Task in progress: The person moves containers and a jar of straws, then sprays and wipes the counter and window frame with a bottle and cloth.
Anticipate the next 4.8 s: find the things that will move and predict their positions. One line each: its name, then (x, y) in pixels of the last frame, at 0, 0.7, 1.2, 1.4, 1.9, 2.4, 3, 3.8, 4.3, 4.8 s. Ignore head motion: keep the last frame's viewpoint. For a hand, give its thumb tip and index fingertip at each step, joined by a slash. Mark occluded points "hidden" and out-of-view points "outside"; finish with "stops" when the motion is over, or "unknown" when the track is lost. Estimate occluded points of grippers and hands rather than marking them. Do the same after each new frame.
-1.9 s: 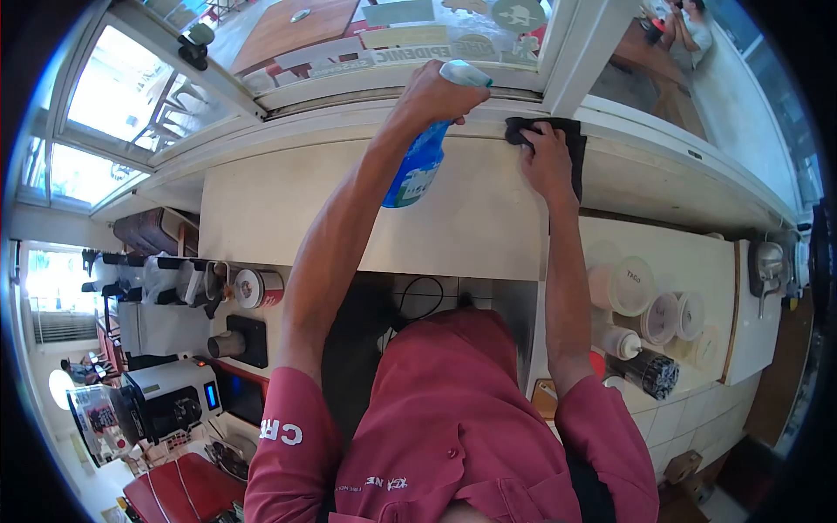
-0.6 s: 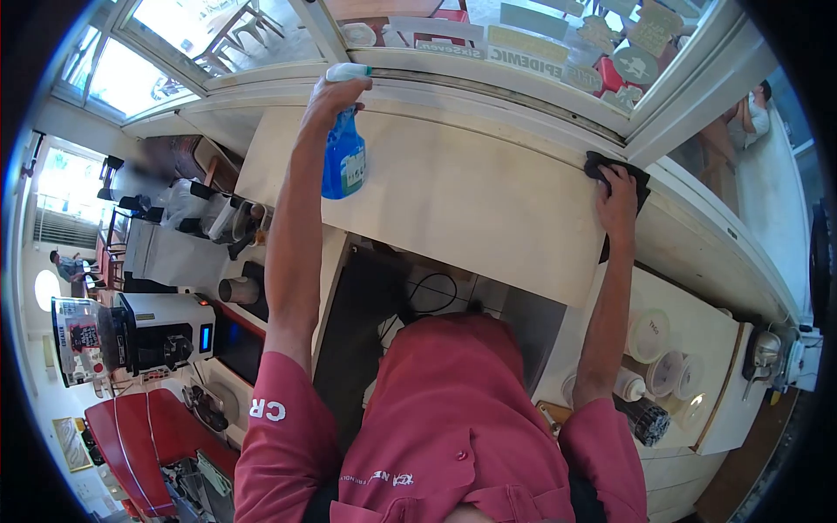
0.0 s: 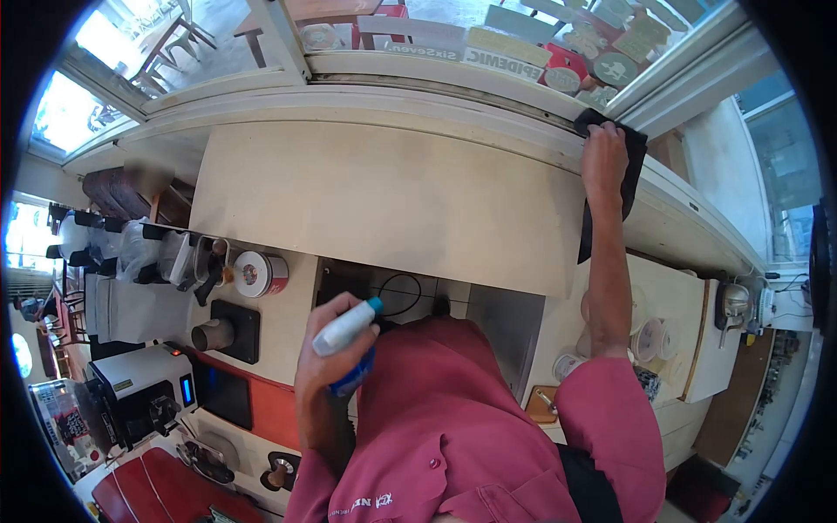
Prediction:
blue spray bottle: (349, 344) (316, 367) (290, 377) (285, 384) (275, 393) (280, 401) (307, 404) (373, 376) (361, 372) (345, 369)
black cleaning cloth: (628, 163) (522, 164) (500, 131) (419, 118) (398, 106) (368, 139) (358, 133) (599, 198) (595, 203) (576, 213)
left hand: (373, 329)/(366, 320) (337, 369)/(330, 358) (307, 378)/(302, 367) (303, 383)/(298, 372) (291, 389)/(286, 377) (296, 397)/(291, 385) (328, 403)/(324, 392) (394, 378)/(392, 364) (384, 372)/(380, 362) (367, 369)/(363, 359)
right hand: (593, 136)/(592, 131) (507, 102)/(502, 99) (430, 85)/(434, 88) (351, 76)/(354, 76) (326, 69)/(332, 69) (326, 70)/(332, 66) (331, 60)/(332, 55) (654, 149)/(655, 136) (570, 134)/(567, 118) (579, 135)/(583, 123)

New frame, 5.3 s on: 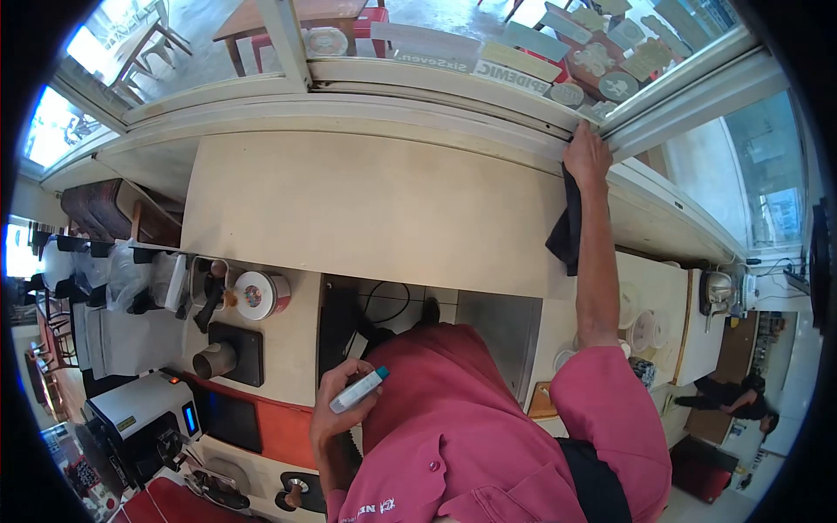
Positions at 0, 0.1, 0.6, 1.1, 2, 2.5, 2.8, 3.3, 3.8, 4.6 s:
blue spray bottle: (357, 391) (353, 392) (321, 397) (314, 391) (310, 401) (325, 400) (343, 393) (378, 383) (387, 376) (364, 392)
black cleaning cloth: (566, 222) (543, 200) (494, 186) (472, 195) (369, 158) (370, 167) (438, 174) (552, 200) (542, 204) (510, 182)
left hand: (378, 392)/(372, 379) (376, 393)/(371, 381) (342, 395)/(336, 384) (335, 391)/(330, 378) (328, 397)/(322, 385) (346, 399)/(342, 387) (366, 391)/(362, 380) (401, 382)/(398, 369) (410, 376)/(408, 363) (384, 394)/(380, 378)
right hand: (574, 142)/(580, 131) (539, 129)/(543, 117) (480, 116)/(477, 105) (463, 114)/(461, 102) (333, 88)/(326, 81) (336, 98)/(331, 86) (439, 112)/(434, 99) (586, 158)/(589, 146) (573, 153)/(583, 138) (450, 112)/(454, 99)

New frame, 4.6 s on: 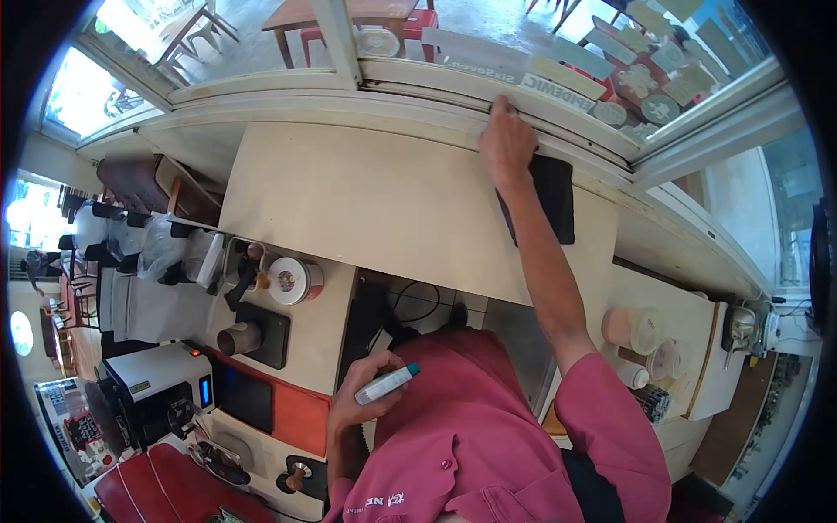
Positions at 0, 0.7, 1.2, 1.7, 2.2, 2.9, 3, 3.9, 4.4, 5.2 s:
blue spray bottle: (385, 386) (346, 401) (348, 394) (377, 391) (418, 387) (418, 395) (415, 394) (394, 388) (361, 399) (396, 403)
black cleaning cloth: (549, 196) (414, 165) (408, 165) (515, 195) (634, 273) (596, 247) (592, 246) (514, 200) (406, 170) (501, 203)
left hand: (404, 390)/(402, 374) (362, 403)/(359, 390) (362, 397)/(359, 384) (392, 395)/(389, 381) (434, 393)/(436, 375) (436, 394)/(436, 381) (431, 396)/(432, 382) (409, 393)/(406, 375) (376, 403)/(373, 388) (416, 402)/(413, 391)
right hand: (496, 122)/(500, 110) (375, 94)/(371, 85) (368, 94)/(364, 83) (564, 104)/(547, 86) (689, 219)/(680, 207) (617, 164)/(615, 158) (611, 163)/(610, 158) (491, 113)/(491, 111) (362, 96)/(368, 93) (487, 120)/(487, 108)

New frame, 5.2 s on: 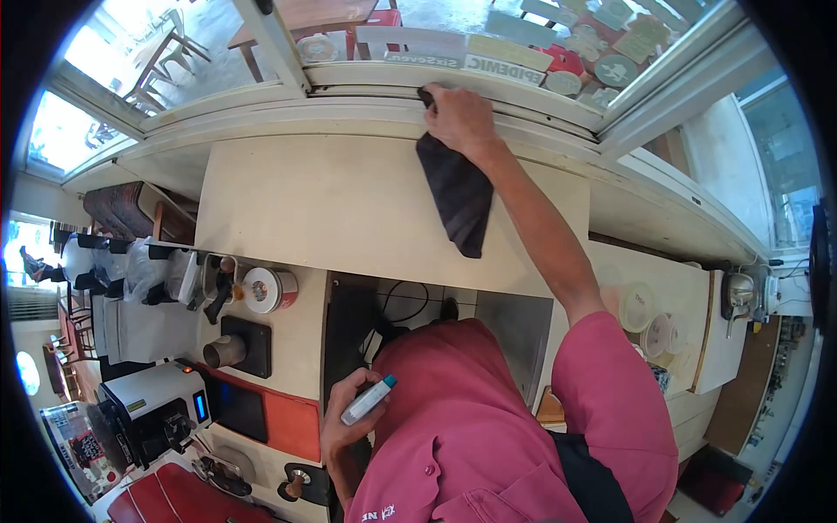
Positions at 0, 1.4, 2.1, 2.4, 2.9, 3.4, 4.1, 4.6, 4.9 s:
blue spray bottle: (368, 401) (372, 391) (339, 397) (336, 401) (378, 392) (395, 388) (396, 389) (375, 395) (394, 388)
black cleaning cloth: (458, 190) (539, 216) (404, 164) (349, 149) (525, 180) (584, 228) (556, 253) (567, 249) (592, 248)
left hand: (388, 400)/(384, 389) (390, 392)/(387, 378) (357, 398)/(352, 384) (354, 400)/(349, 388) (394, 398)/(390, 377) (410, 395)/(407, 375) (414, 393)/(409, 376) (392, 394)/(391, 381) (412, 388)/(413, 376)
right hand: (433, 108)/(432, 96) (547, 129)/(553, 125) (330, 103)/(330, 96) (362, 85)/(359, 69) (582, 116)/(576, 102) (604, 178)/(603, 166) (569, 175)/(574, 165) (603, 178)/(606, 173) (633, 187)/(634, 181)

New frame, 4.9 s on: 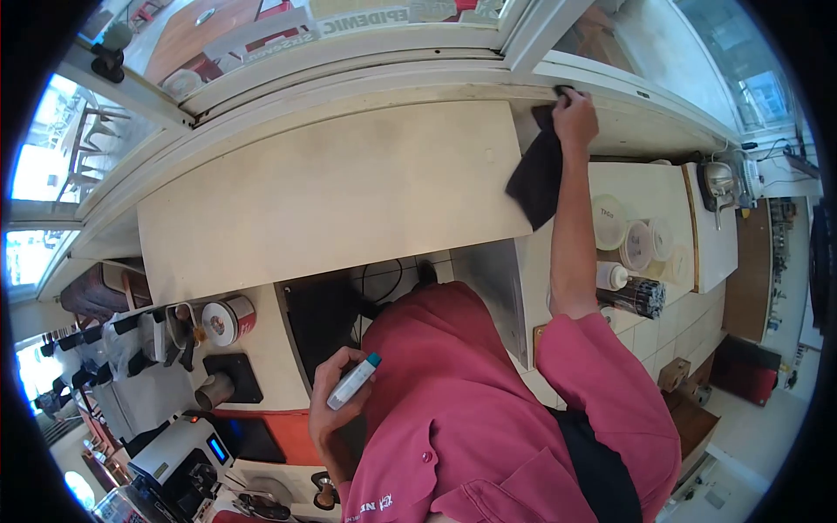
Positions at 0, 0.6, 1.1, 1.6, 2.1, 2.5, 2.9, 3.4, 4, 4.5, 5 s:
blue spray bottle: (353, 383) (370, 371) (369, 366) (377, 358) (377, 361) (378, 369) (376, 368) (339, 396) (309, 411) (324, 399) (306, 416)
black cleaning cloth: (536, 173) (570, 142) (555, 149) (536, 143) (547, 151) (601, 151) (531, 143) (541, 123) (493, 106) (482, 89) (280, 125)
left hand: (372, 378)/(368, 366) (390, 369)/(385, 356) (389, 363)/(383, 349) (395, 356)/(392, 340) (400, 358)/(395, 344) (400, 364)/(394, 351) (396, 365)/(392, 350) (358, 392)/(350, 380) (324, 405)/(317, 397) (339, 399)/(331, 383) (319, 416)/(310, 402)
right hand: (562, 95)/(562, 88) (605, 103)/(608, 98) (598, 106)/(601, 98) (543, 103)/(536, 90) (586, 99)/(583, 93) (637, 104)/(638, 107) (528, 102)/(522, 92) (557, 38)/(532, 26) (489, 101)/(477, 90) (439, 98)/(424, 91) (222, 150)/(217, 151)

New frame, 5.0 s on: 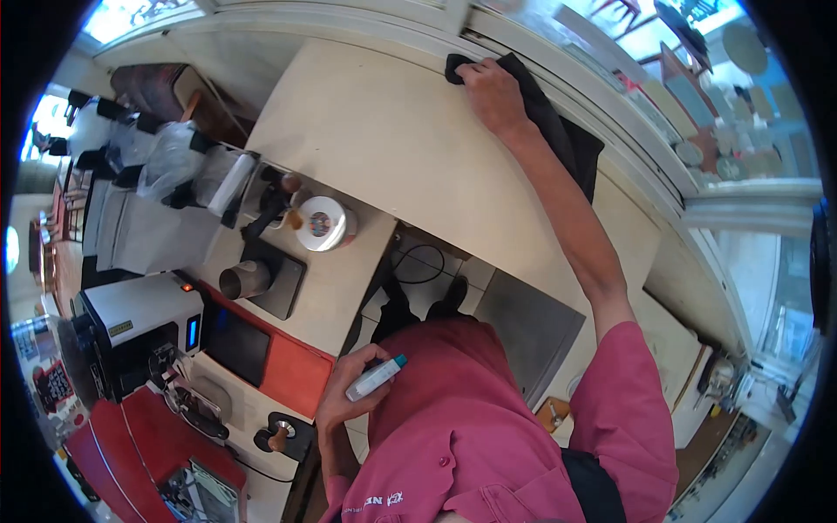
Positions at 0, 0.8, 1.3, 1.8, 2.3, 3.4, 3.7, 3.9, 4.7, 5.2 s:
blue spray bottle: (374, 379) (323, 375) (301, 364) (300, 366) (313, 392) (396, 421) (377, 412) (357, 402) (330, 397) (352, 388)
black cleaning cloth: (543, 118) (299, 18) (286, 46) (256, 50) (250, 22) (360, 124) (356, 117) (351, 55) (311, 63) (548, 165)
left hand: (390, 386)/(388, 368) (335, 376)/(330, 357) (309, 372)/(314, 343) (292, 377)/(320, 347) (327, 401)/(321, 375) (409, 430)/(409, 408) (390, 420)/(390, 396) (370, 412)/(368, 387) (341, 405)/(337, 380) (369, 391)/(370, 372)
right hand: (472, 81)/(463, 76) (237, 32)/(240, 26) (233, 34)/(233, 34) (221, 34)/(209, 29) outside (407, 126)/(382, 90) (360, 145)/(333, 128) (350, 77)/(331, 63) (314, 86)/(294, 75) (540, 203)/(546, 172)

